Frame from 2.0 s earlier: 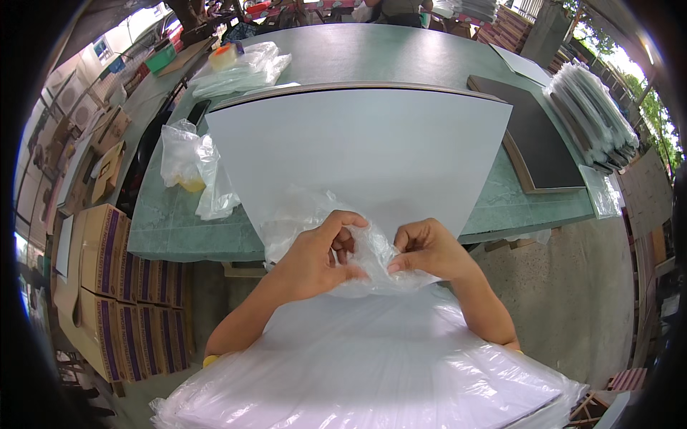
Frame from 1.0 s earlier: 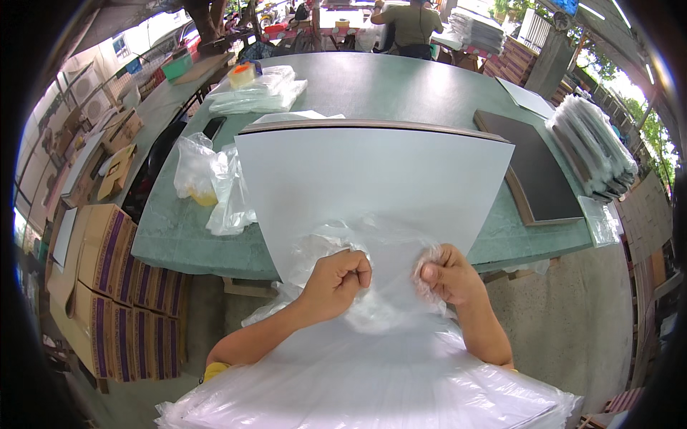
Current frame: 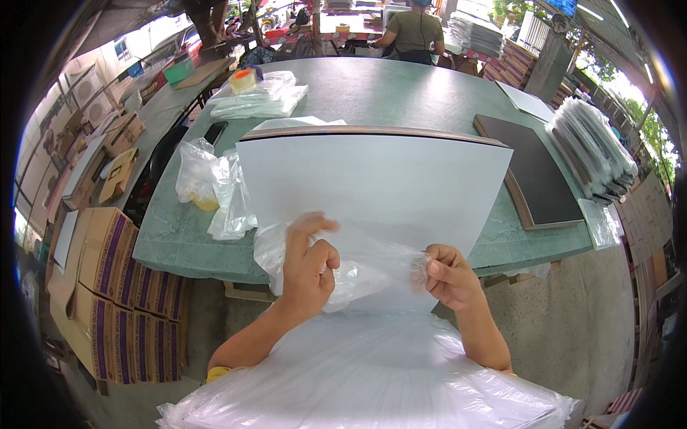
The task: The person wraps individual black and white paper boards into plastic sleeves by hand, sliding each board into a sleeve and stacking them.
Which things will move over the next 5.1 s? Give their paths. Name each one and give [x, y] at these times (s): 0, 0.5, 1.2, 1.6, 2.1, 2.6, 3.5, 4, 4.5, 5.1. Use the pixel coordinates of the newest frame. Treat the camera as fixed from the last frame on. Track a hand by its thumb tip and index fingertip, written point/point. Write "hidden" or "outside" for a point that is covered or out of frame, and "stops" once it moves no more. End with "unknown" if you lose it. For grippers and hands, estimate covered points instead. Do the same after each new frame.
clear plastic sleeve: [360, 268] [367, 286] [367, 289] [361, 265] [358, 290] [308, 275] [370, 320] [369, 301] [374, 313] [355, 322]
left hand: [322, 255]/[329, 258] [348, 266]/[349, 269] [357, 265]/[350, 264] [179, 267]/[173, 270] [355, 278]/[354, 281] [376, 320]/[378, 307] [301, 337]/[301, 333] [331, 338]/[320, 336] [355, 331]/[346, 322] [298, 385]/[305, 370]
right hand: [432, 266]/[429, 270] [415, 278]/[413, 286] [399, 284]/[395, 278] [514, 226]/[509, 223] [426, 241]/[416, 253] [453, 277]/[452, 248] [460, 317]/[462, 320] [439, 347]/[451, 319] [425, 364]/[430, 353] [392, 337]/[387, 324]

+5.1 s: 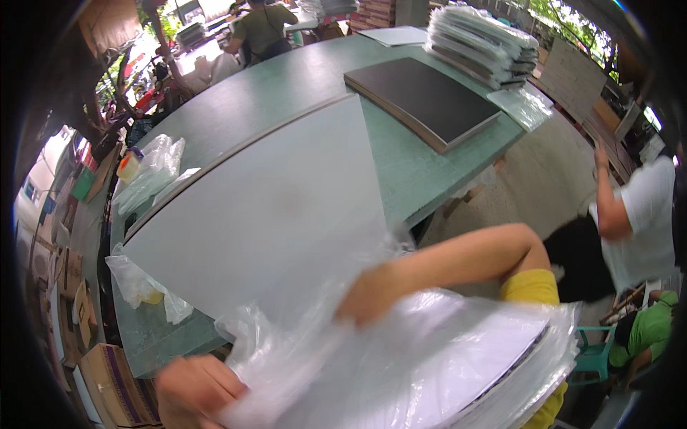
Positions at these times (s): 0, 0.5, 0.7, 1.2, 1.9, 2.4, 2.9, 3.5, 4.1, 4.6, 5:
clear plastic sleeve: [301, 338] [341, 239] [286, 264] [203, 295] [299, 276] [348, 312] [398, 354] [340, 391] stops
black and white paper board: [281, 220] [281, 220] [281, 220] [281, 220] [311, 283] [348, 313] [398, 354] [340, 391] stops
clear plastic sleeve: hidden hidden hidden hidden hidden hidden hidden [229, 366] [290, 343] [267, 307] [269, 304]
left hand: [228, 425]/[236, 410] [272, 379]/[256, 364] [189, 319]/[186, 317] [116, 301]/[106, 289] [158, 327]/[158, 317] [269, 343]/[267, 339] [273, 354]/[272, 350] [216, 357]/[212, 342] [297, 283]/[296, 281] [229, 281]/[214, 266] [223, 282]/[213, 273]
right hand: [351, 330]/[343, 319] [385, 199]/[384, 193] [401, 252]/[397, 243] [364, 176]/[319, 165] [414, 203]/[398, 191] [402, 269]/[401, 265] [400, 248]/[396, 253] [400, 294]/[375, 291] [328, 326]/[325, 316] [321, 316]/[296, 289] [328, 297]/[322, 285]

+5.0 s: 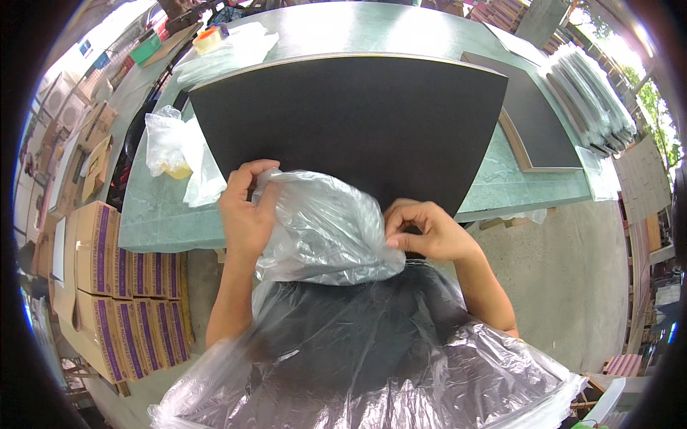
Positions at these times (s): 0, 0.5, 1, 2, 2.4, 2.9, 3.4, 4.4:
clear plastic sleeve: [322, 230] [319, 234] [325, 226] [357, 201] [331, 251] [316, 202] [314, 220] [339, 223]
left hand: [279, 184]/[273, 171] [263, 185]/[261, 161] [349, 242]/[351, 190] [189, 235]/[194, 224] [200, 207]/[205, 206] [184, 187]/[177, 185] [354, 244]/[355, 237] [235, 213]/[231, 210]
right hand: [389, 249]/[386, 235] [379, 259]/[384, 254] [381, 211]/[372, 225] [536, 162]/[521, 155] [435, 189]/[425, 192] [458, 179]/[454, 205] [389, 226]/[379, 201] [483, 286]/[484, 276]

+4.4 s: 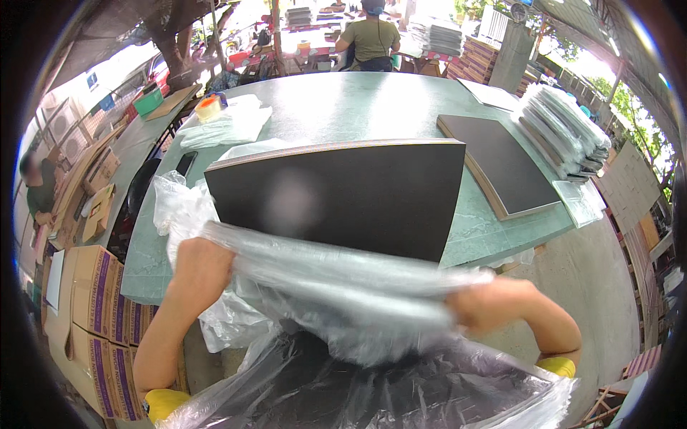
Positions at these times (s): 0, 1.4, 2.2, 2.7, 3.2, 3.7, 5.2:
clear plastic sleeve: [333, 284] [327, 197] [328, 274] [358, 303] [365, 369] [361, 372] [360, 385]
black and white paper board: [343, 220] [331, 238] [323, 292] [358, 306] [365, 369] [361, 372] [360, 385]
left hand: [244, 275]/[240, 271] [198, 211]/[206, 165] [181, 255]/[179, 223] [256, 357]/[261, 353] [279, 333]/[278, 334] [279, 326]/[277, 326] [301, 259]/[297, 244]
right hand: [464, 328]/[464, 320] [485, 181]/[462, 134] [551, 267]/[546, 245] [434, 333]/[431, 327] [440, 288]/[436, 288] [411, 335]/[404, 334] [378, 310]/[371, 294]

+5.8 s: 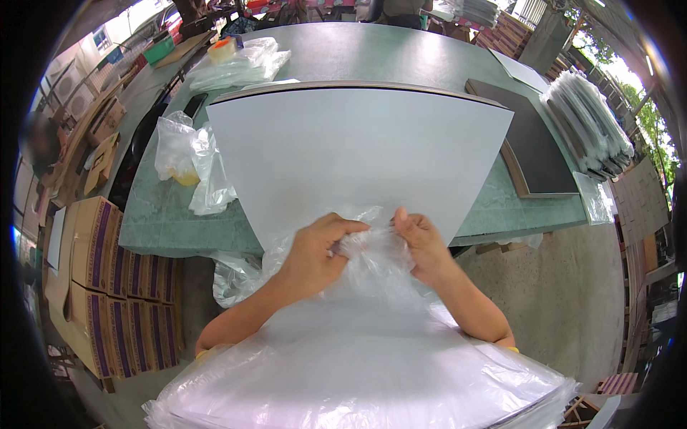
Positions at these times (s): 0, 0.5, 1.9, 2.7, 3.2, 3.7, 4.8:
clear plastic sleeve: [360, 257] [324, 225] [351, 228] [344, 255] [395, 241] [464, 241] [356, 281]
black and white paper board: [360, 174] [360, 174] [360, 174] [360, 174] [360, 174] [360, 174] [354, 280]
left hand: [358, 257]/[366, 227] [229, 194]/[225, 184] [346, 235]/[348, 238] [230, 216]/[236, 201] [270, 277]/[274, 270] [240, 272]/[236, 270] [266, 280]/[266, 269]
right hand: [388, 221]/[386, 240] [441, 205]/[435, 204] [419, 256]/[408, 265] [497, 300]/[492, 294] [518, 193]/[513, 181] [568, 143]/[568, 134] [432, 279]/[428, 272]

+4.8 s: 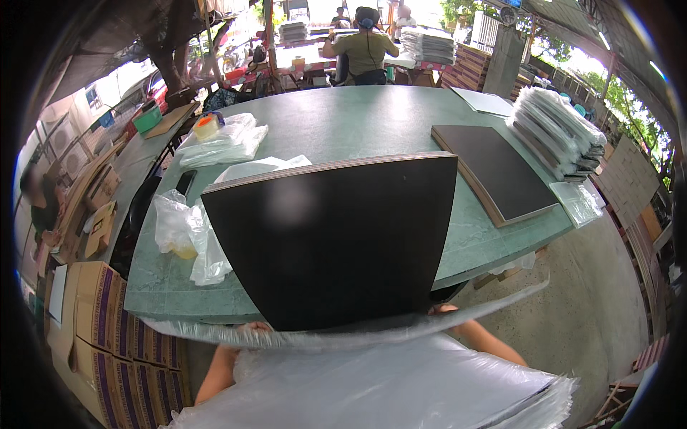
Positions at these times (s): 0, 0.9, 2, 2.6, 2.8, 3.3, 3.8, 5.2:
clear plastic sleeve: [349, 335] [328, 405] [335, 397] stops
black and white paper board: [349, 335] [332, 403] [335, 397] stops
clear plastic sleeve: hidden [249, 346] [325, 311] [298, 282] [312, 288] [265, 263] [319, 284] [310, 314]
left hand: [266, 342]/[265, 333] [329, 364]/[339, 359] [291, 272]/[289, 260] [155, 292]/[150, 281] [338, 339]/[329, 322] [317, 330]/[294, 296] [337, 317]/[340, 311] [217, 283]/[219, 273]
right hand: [426, 322]/[421, 316] [402, 359]/[385, 356] [361, 301]/[358, 299] [430, 238]/[421, 238] [364, 298]/[362, 302] [371, 285]/[370, 286] [394, 295]/[388, 285] [435, 399]/[437, 388]

